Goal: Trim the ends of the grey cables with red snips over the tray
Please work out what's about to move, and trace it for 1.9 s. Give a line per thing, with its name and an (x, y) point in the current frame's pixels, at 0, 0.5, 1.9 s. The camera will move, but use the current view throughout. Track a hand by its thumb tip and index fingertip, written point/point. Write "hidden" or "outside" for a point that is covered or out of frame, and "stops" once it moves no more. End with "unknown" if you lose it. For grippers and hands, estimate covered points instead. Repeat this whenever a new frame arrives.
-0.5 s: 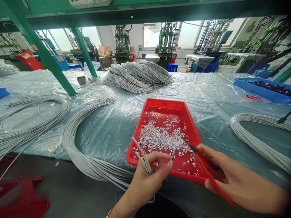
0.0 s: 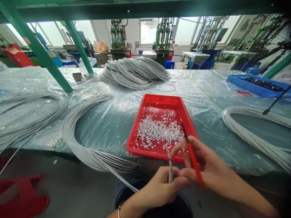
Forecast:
red-handled snips: (192, 154) (206, 148) (203, 169)
small bunch of grey cables: (170, 174) (168, 170) (156, 173)
left hand: (190, 179)/(189, 192) (179, 176)/(177, 171) (172, 169)/(174, 184)
right hand: (175, 164)/(178, 152) (196, 153)/(185, 146) (190, 173)/(195, 177)

